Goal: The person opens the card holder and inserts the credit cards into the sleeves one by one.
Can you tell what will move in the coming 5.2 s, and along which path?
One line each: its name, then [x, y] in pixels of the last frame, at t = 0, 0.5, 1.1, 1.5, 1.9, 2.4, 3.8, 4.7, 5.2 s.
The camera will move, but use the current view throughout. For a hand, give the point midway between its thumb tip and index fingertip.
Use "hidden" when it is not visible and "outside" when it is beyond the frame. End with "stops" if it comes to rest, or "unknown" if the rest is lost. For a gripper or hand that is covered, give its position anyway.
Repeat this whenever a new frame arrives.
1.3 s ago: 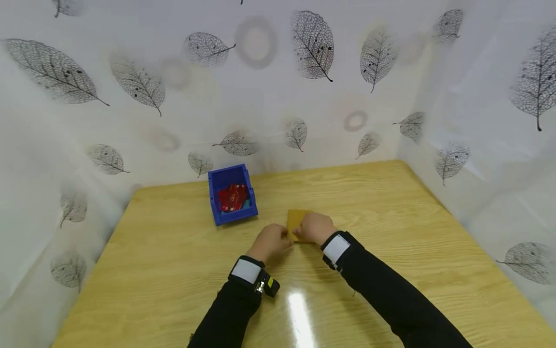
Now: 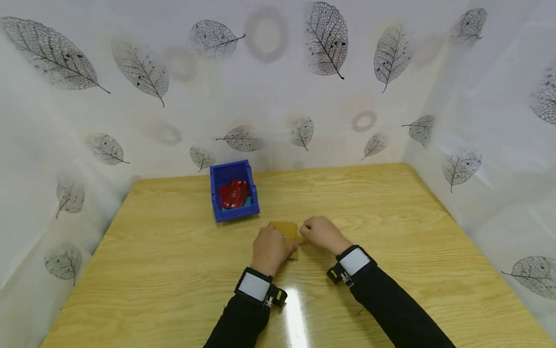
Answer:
yellow card holder: [284, 239] [283, 238] [270, 246] stops
left hand: [288, 245] [289, 245] [239, 256] [242, 252] [282, 242] [284, 248] [271, 239] [278, 235] [246, 249]
right hand: [305, 233] [315, 242] stops

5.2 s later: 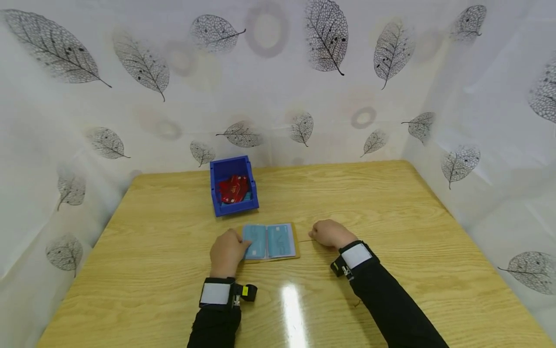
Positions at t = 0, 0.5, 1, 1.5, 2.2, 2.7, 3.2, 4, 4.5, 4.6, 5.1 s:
red VIP card: hidden hidden hidden hidden hidden hidden hidden [242, 184] [260, 231] [261, 237] [263, 241]
left hand: [245, 244] [281, 232] [284, 232] [246, 236] [238, 184] [239, 187] [238, 182] [233, 183] [252, 225] [253, 228] [256, 233]
right hand: [311, 237] [312, 238] [312, 237] [311, 237] [312, 239] [312, 239] [312, 240] [310, 235] [286, 241] stops

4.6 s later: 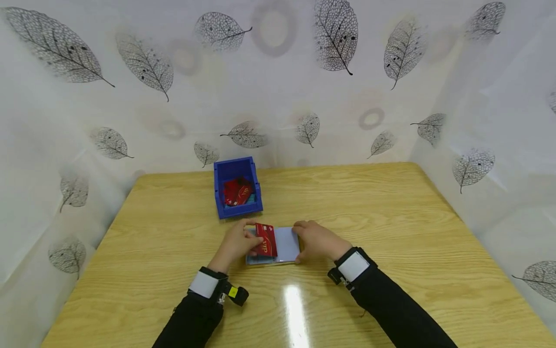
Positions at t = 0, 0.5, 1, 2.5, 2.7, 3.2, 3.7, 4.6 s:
yellow card holder: [273, 246] [274, 246] [274, 246] [286, 241] stops
red VIP card: [266, 240] [267, 245] [267, 243] [297, 239] [297, 239] [291, 235] [273, 242] [277, 245]
left hand: [258, 231] [261, 236] [262, 232] [291, 234] [279, 238] [275, 242] [261, 233] [248, 195]
right hand: [292, 246] [293, 246] [293, 246] [303, 237] [301, 237] [291, 226] [273, 237] [282, 256]

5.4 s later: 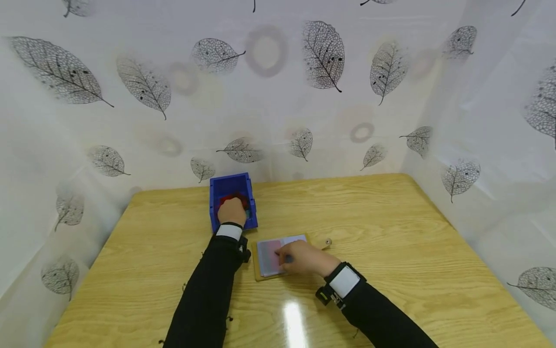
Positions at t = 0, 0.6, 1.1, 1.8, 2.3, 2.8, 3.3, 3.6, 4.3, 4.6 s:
red card with black stripe: hidden [246, 200] [277, 229] [294, 243] [296, 244] [290, 252] [281, 254] [275, 256] [270, 256] [270, 257]
left hand: [240, 210] [244, 197] [270, 227] [273, 257] stops
right hand: [281, 270] [277, 266] [287, 221] [302, 237] [304, 239] [298, 243] [287, 243] [279, 245] [269, 248] [283, 249]

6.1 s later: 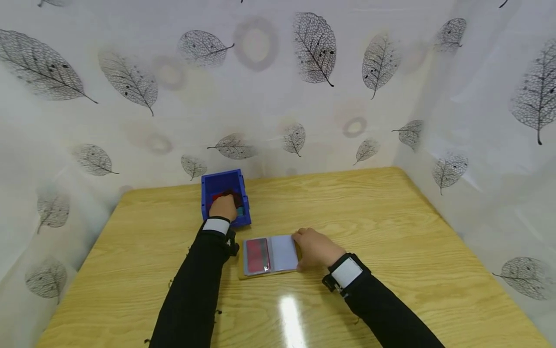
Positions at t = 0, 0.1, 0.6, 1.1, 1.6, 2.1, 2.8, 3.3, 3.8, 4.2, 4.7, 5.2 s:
red VIP card: hidden hidden hidden hidden [237, 197] [263, 240] [263, 250] [264, 252] [268, 251] [278, 251] [285, 251] [283, 247]
left hand: [232, 207] [232, 207] [233, 203] [229, 189] [233, 191] [256, 231] [255, 240] [258, 243] [262, 243] [270, 242] [276, 241] [277, 239]

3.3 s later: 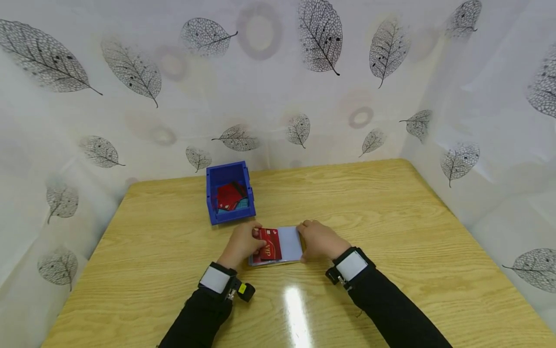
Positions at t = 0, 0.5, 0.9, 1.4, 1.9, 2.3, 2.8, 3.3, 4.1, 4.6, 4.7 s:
yellow card holder: [275, 246] [276, 246] [276, 245] [276, 246] [275, 242] [282, 234] stops
red VIP card: [269, 245] [273, 244] [283, 243] [290, 243] [288, 240] [295, 231] [295, 230] [292, 227] [265, 232] [272, 234] [273, 234]
left hand: [263, 235] [267, 235] [275, 234] [281, 234] [282, 231] [288, 229] [273, 234] [273, 234] [265, 232] stops
right hand: [298, 245] [299, 245] [299, 244] [297, 244] [294, 237] [301, 229] [300, 228] [291, 220] [266, 232] [274, 232] [284, 229]

